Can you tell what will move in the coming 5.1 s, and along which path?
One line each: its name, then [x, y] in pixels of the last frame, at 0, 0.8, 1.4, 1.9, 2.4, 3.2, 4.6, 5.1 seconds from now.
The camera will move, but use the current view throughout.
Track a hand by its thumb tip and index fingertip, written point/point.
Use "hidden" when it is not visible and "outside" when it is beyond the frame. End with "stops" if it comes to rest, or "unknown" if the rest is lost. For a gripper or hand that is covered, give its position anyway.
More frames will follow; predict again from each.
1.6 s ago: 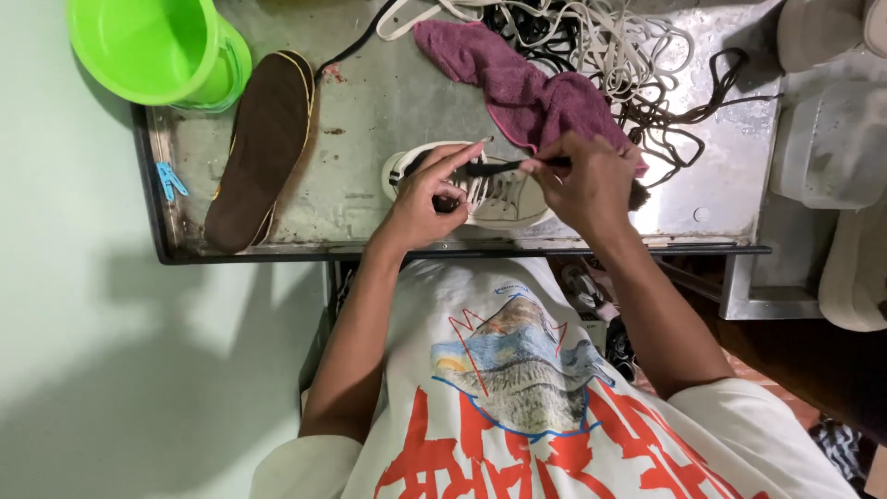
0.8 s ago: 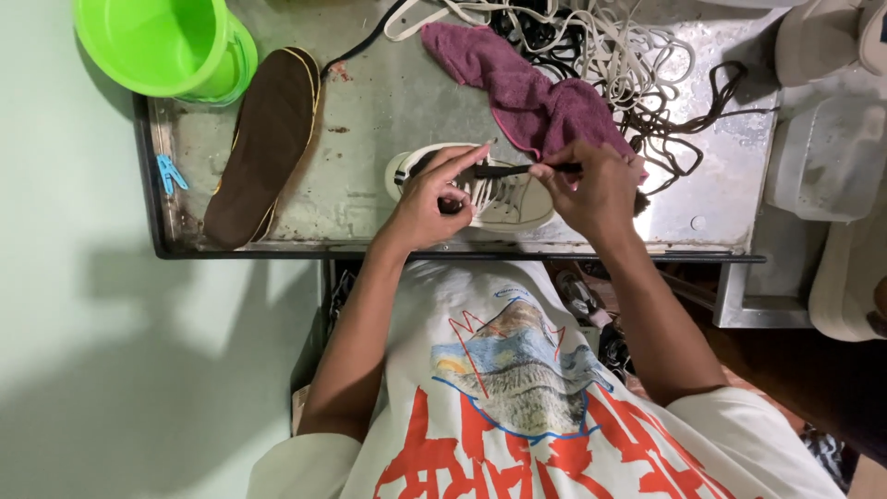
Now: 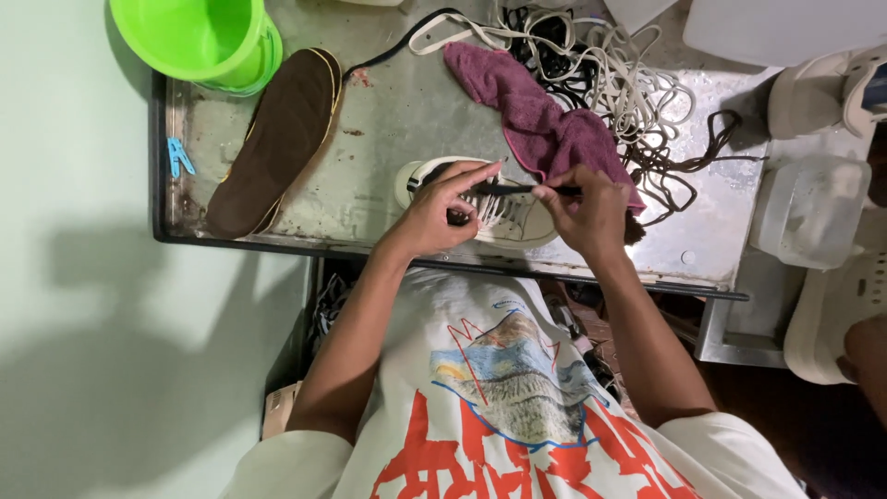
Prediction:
black toothbrush: [524, 190] [511, 212] [526, 193] [527, 190] [531, 185] [531, 184] [557, 255] [504, 251]
left hand: [477, 227]/[498, 168] [474, 230]/[497, 169] [474, 228]/[496, 169] [477, 225]/[497, 166] [477, 224]/[498, 166] [476, 224]/[497, 165] [483, 208]/[493, 206] [483, 227]/[497, 183]
right hand: [536, 194]/[552, 189] [527, 211]/[541, 206] [545, 196]/[559, 190] [547, 196]/[561, 188] [551, 194]/[567, 187] [551, 192]/[565, 184] [552, 269]/[563, 245] [504, 263]/[501, 211]

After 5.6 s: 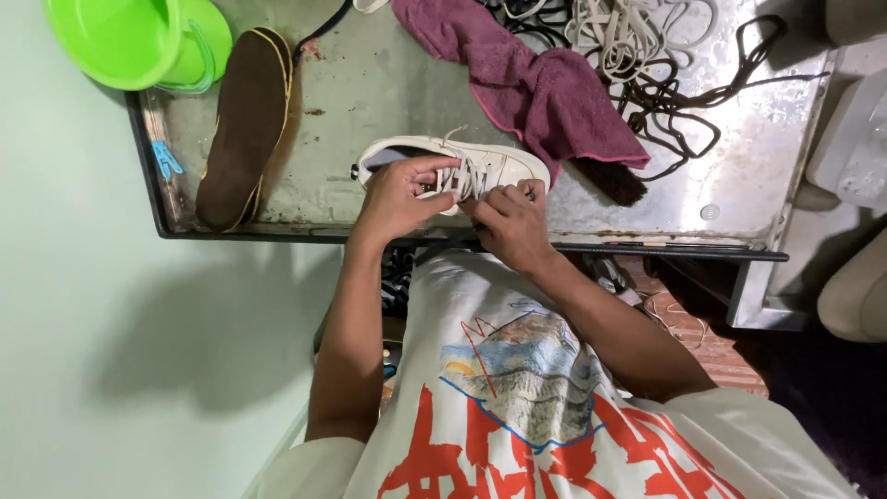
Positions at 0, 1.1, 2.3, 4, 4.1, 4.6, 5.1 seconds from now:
black toothbrush: [473, 229] [466, 230] [460, 235] hidden hidden [512, 178] [517, 184]
left hand: [457, 198]/[460, 156] [439, 192]/[449, 159] [442, 198]/[453, 150] [454, 205]/[477, 160] stops
right hand: [486, 214]/[474, 208] [473, 202]/[454, 181] [483, 207]/[466, 207] unknown

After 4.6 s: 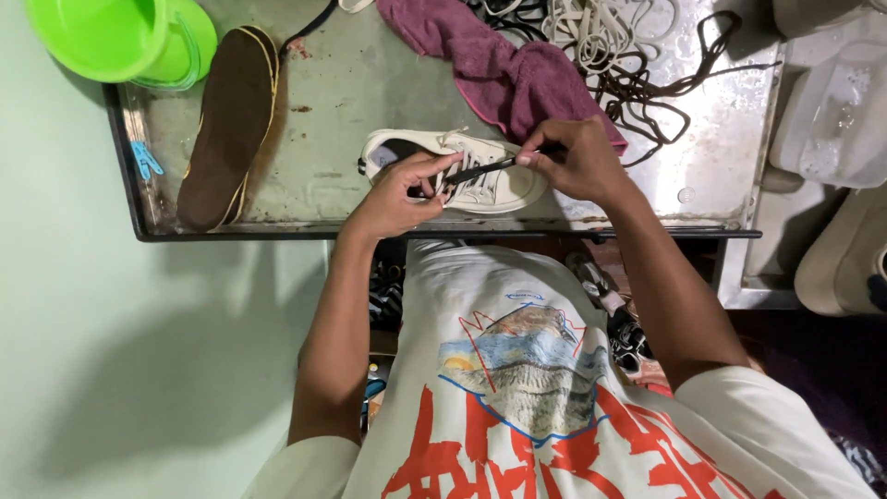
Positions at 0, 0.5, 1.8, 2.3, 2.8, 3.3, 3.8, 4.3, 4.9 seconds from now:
black toothbrush: [499, 165] [503, 170] [501, 177] [503, 175] [505, 176] [512, 165] [502, 182] [488, 189] [494, 191]
right hand: [515, 171]/[520, 161] [518, 164]/[521, 165] [522, 171]/[520, 174] [526, 169]/[523, 173] [528, 174]/[525, 177] [532, 169]/[528, 174] [526, 186]/[520, 187] [505, 204]/[499, 204] [519, 209]/[513, 210]

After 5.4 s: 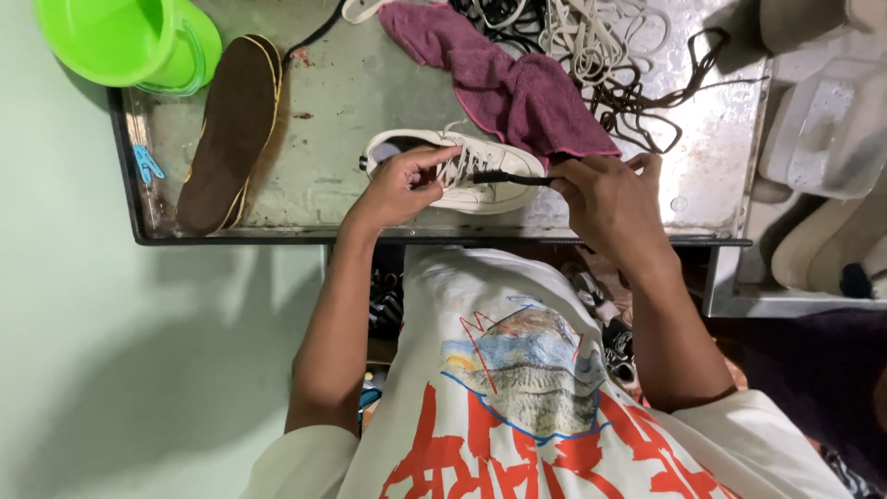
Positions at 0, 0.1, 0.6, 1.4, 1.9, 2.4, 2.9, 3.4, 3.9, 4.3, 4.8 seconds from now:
black toothbrush: [529, 180] [530, 181] [492, 173] [512, 162] [480, 166] [480, 161] [480, 166] [474, 172] [476, 173] [479, 146] [487, 142]
right hand: [558, 182]/[552, 178] [557, 181]/[552, 179] [507, 166]/[511, 158] [528, 157]/[538, 147] [497, 154]/[496, 150] [496, 150]/[496, 148] [494, 149]/[493, 150] [487, 143]/[483, 145] [494, 135]/[484, 147] [485, 130]/[487, 143] [497, 134]/[502, 141]

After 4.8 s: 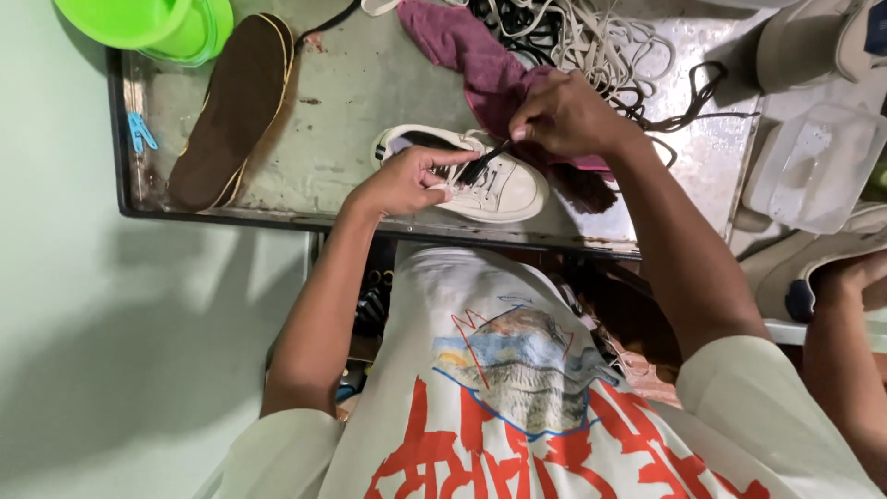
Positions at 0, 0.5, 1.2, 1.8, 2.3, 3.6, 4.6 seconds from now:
black toothbrush: [499, 148] [492, 171] [498, 182] [495, 158] [505, 152] [599, 201] [812, 205]
left hand: [452, 200]/[479, 157] [451, 203]/[477, 160] [445, 201]/[471, 154] [446, 201]/[473, 156] [450, 200]/[474, 155] [469, 185]/[450, 163] [469, 174]/[448, 173]
right hand: [510, 141]/[514, 149] [512, 141]/[507, 156] [514, 172]/[517, 170] [519, 160]/[523, 160] [526, 155]/[524, 156] [622, 201]/[622, 199] [828, 237]/[826, 216]

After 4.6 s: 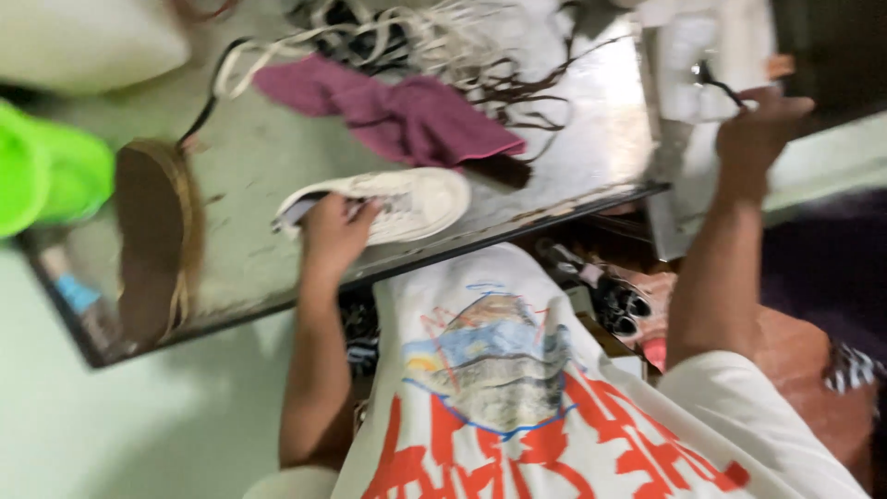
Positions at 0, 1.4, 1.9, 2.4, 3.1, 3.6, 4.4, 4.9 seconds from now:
black toothbrush: [726, 90] [424, 205] [425, 211] [428, 212] [429, 219] [429, 211] [436, 186] [425, 192]
left hand: [379, 206]/[363, 210] [383, 229]/[388, 208] [375, 227]/[381, 208] [372, 234]/[385, 211] [374, 232]/[391, 207] [375, 229]/[393, 206] [384, 224]/[390, 203] [377, 236]/[386, 215]
right hand: [753, 115]/[743, 96] [442, 194]/[447, 187] [441, 203]/[448, 197] [436, 204]/[445, 197] [443, 202]/[445, 197] [441, 200]/[448, 191] [450, 177]/[456, 172] [435, 183]/[446, 178]

